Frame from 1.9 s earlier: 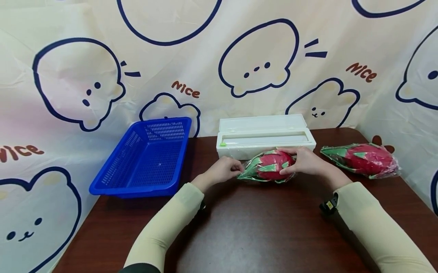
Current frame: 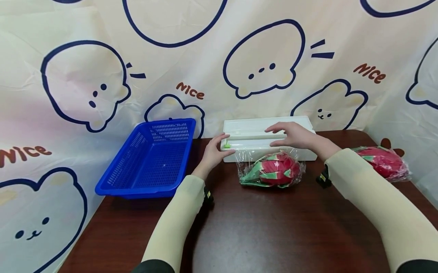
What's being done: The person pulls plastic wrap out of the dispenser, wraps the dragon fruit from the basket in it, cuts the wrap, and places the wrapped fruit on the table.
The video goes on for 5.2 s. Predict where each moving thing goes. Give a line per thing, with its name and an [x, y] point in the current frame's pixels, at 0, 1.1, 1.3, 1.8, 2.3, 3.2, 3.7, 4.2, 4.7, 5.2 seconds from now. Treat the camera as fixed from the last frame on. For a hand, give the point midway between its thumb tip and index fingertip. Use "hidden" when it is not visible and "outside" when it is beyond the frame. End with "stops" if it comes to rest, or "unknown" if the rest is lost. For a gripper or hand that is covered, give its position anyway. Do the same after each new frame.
green slide cutter: [227, 146] [227, 146] [227, 146] [227, 145] [227, 145] [229, 146] [235, 145] [238, 146] [248, 145] [261, 144]
right hand: [264, 139] [230, 137] [225, 140] [224, 145] [224, 146] [226, 146] [232, 146] [237, 146] [245, 145] [259, 146]

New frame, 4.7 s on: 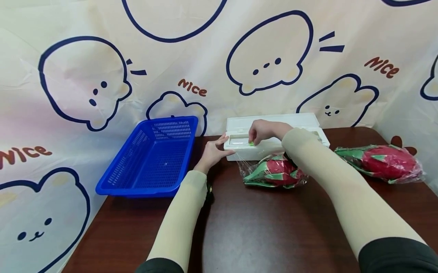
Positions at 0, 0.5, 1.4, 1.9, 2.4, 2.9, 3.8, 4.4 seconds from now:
green slide cutter: [252, 143] [266, 143] [270, 143] [282, 143] [298, 142] [302, 142] [315, 141] [324, 140]
right hand: [249, 144] [263, 144] [268, 145] [279, 145] [294, 145] [298, 145] unknown

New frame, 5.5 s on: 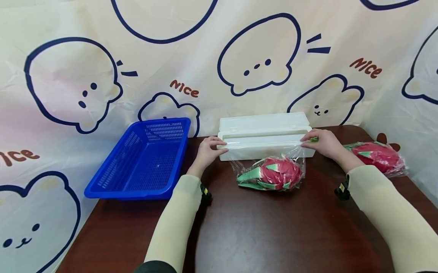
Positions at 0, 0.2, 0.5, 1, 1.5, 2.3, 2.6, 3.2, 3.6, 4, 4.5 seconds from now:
clear plastic wrap sheet: [268, 162] [269, 162] [268, 162] [270, 167] [274, 169] stops
left hand: [223, 146] [222, 148] [223, 149] [230, 156] [250, 176] [258, 182] [258, 182] [253, 159] [258, 166] [259, 165] [263, 167]
right hand: [298, 143] [298, 144] [298, 145] [297, 148] [286, 159] [283, 166] [282, 166] [287, 145] [273, 147] stops

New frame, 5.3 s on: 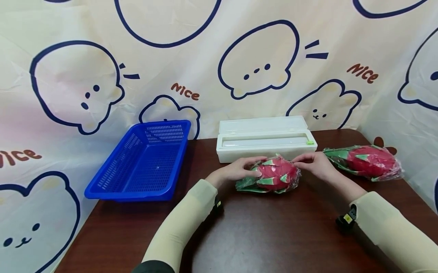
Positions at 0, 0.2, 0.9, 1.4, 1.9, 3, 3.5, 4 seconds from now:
left hand: [260, 166] [260, 165] [257, 161] [254, 168] [256, 169] [252, 172] unknown
right hand: [289, 163] [288, 163] [274, 166] [274, 163] [275, 164] [283, 163] [287, 164] [289, 166]

